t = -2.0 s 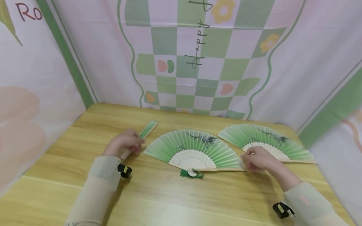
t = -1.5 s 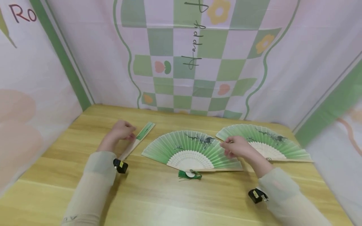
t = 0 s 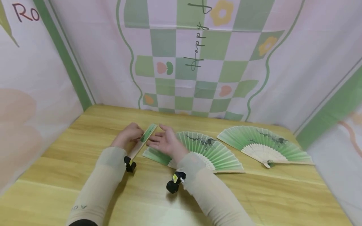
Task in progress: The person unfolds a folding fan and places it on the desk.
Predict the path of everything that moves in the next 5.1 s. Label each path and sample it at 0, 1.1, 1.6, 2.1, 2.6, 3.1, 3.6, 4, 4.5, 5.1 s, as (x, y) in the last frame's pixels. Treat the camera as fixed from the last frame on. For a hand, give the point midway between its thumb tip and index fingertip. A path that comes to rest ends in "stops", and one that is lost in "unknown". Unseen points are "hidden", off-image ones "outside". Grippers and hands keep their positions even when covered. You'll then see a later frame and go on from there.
green folding fan with bamboo ribs: (143, 141) (168, 143) (194, 148) (201, 150) (202, 152) (199, 151) (199, 151) (199, 149) (198, 145) (199, 142)
left hand: (150, 135) (176, 135) (200, 139) (207, 141) (207, 142) (205, 141) (205, 140) (203, 139) (199, 137) (195, 135)
right hand: (165, 130) (189, 125) (209, 128) (212, 131) (212, 134) (212, 133) (212, 133) (213, 133) (215, 133) (221, 132)

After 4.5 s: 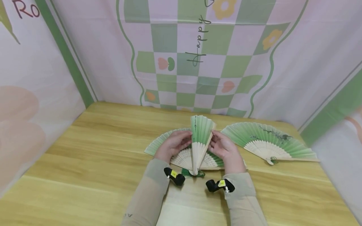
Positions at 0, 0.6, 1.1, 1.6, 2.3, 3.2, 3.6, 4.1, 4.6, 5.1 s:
green folding fan with bamboo ribs: (200, 143) (201, 140) (201, 137) (202, 135) (203, 132) (201, 126) (201, 124) (201, 123) (203, 120) (204, 120)
left hand: (201, 134) (197, 132) (194, 130) (192, 129) (190, 127) (184, 123) (182, 122) stops
right hand: (218, 130) (223, 129) (228, 129) (233, 128) (237, 129) (241, 130) (242, 131) (244, 133) (249, 134) (251, 135)

